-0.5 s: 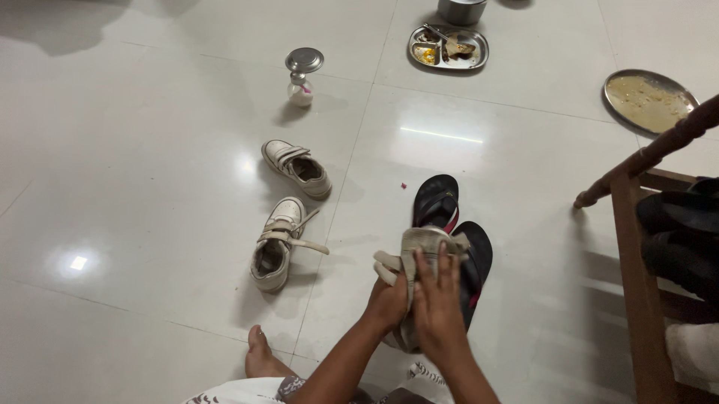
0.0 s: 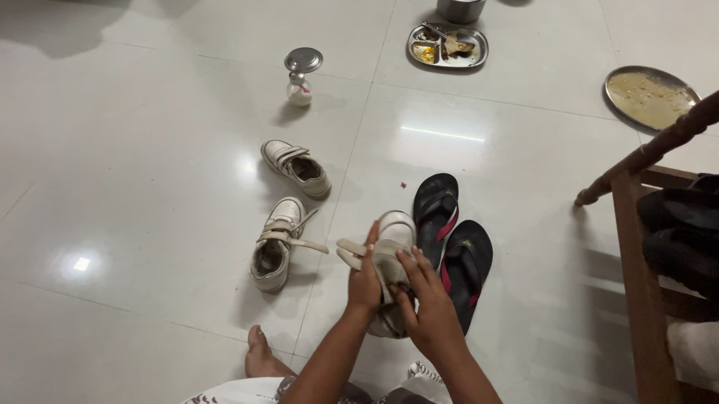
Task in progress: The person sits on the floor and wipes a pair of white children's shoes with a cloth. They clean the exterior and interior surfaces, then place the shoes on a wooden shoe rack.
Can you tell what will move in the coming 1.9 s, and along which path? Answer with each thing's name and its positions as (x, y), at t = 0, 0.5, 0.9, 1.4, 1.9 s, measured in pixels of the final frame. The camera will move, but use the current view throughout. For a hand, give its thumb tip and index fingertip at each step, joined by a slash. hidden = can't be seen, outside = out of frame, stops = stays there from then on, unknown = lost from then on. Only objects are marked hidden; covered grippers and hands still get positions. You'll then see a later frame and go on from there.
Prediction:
white velcro-strap shoe: (390, 267) (380, 243) (385, 244) (391, 241) (394, 238)
grey-beige cloth: (390, 265) (414, 327) (415, 322) (428, 327) (424, 325)
left hand: (371, 248)/(379, 226) (351, 237)/(353, 210) (355, 241)/(356, 214) (363, 239)/(364, 216) (396, 256)/(368, 220)
right hand: (400, 290)/(404, 254) (414, 292)/(402, 293) (422, 284)/(396, 275) (441, 281)/(404, 264) (446, 277)/(411, 260)

